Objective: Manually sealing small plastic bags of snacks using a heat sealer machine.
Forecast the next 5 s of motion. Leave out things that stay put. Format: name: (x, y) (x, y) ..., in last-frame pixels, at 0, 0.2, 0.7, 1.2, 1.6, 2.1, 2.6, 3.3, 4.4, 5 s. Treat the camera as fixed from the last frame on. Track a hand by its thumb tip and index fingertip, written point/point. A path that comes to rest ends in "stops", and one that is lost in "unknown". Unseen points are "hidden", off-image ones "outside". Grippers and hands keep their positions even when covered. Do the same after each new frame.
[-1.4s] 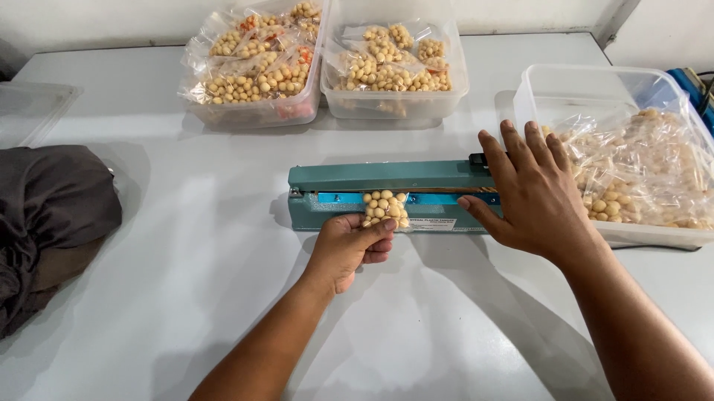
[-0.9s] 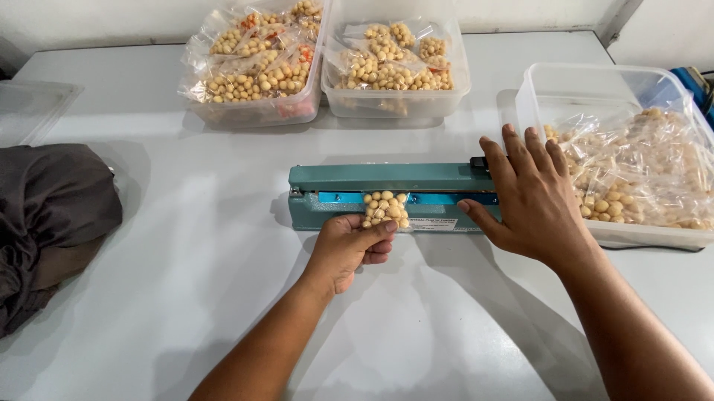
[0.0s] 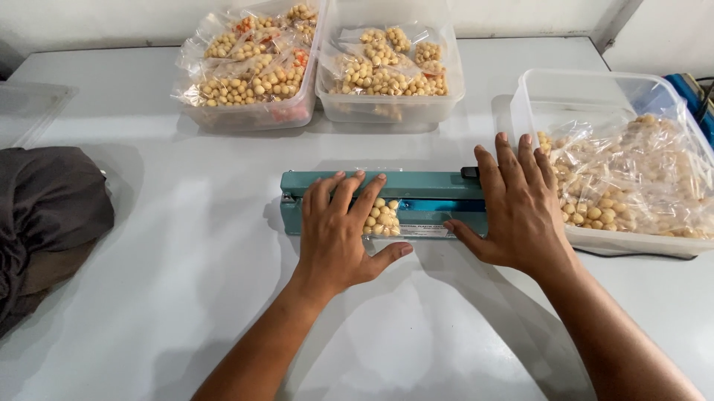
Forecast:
teal heat sealer lever with black handle: (411, 184) (411, 184) (410, 184) (412, 185) (412, 185) (411, 183) (412, 184) (412, 183) (429, 154) (429, 154)
left hand: (413, 248)/(382, 179) (418, 249)/(382, 180) (422, 256)/(383, 179) (422, 259)/(383, 180) (420, 262)/(383, 181) (423, 256)/(384, 176) (420, 258)/(384, 178) (409, 252)/(385, 179) (384, 258)/(356, 215) (370, 224)/(370, 206)
right hand: (447, 223)/(481, 151) (448, 223)/(482, 150) (446, 223)/(483, 151) (448, 220)/(485, 152) (446, 221)/(488, 153) (449, 225)/(484, 150) (447, 226)/(482, 149) (448, 239)/(483, 146) (416, 232)/(427, 219) (382, 186)/(384, 224)

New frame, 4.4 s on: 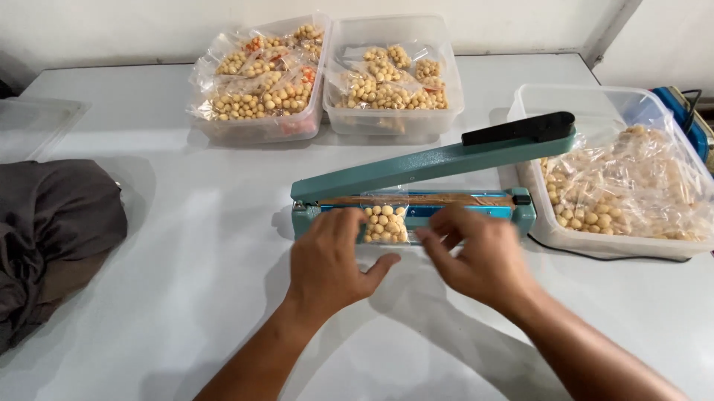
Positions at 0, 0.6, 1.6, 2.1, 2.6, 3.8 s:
small clear bag of round snacks: (385, 222) (383, 213) (409, 227) (417, 239) (415, 244) (411, 245)
left hand: (392, 262)/(365, 221) (378, 230)/(377, 212) (408, 254)/(396, 237) (415, 266)/(403, 246) (409, 258)/(406, 256) (399, 247)/(409, 254)
right hand: (422, 237)/(432, 225) (389, 194)/(391, 230) (431, 245)/(426, 237) (430, 253)/(431, 243) (423, 267)/(428, 247) (473, 244)/(416, 227)

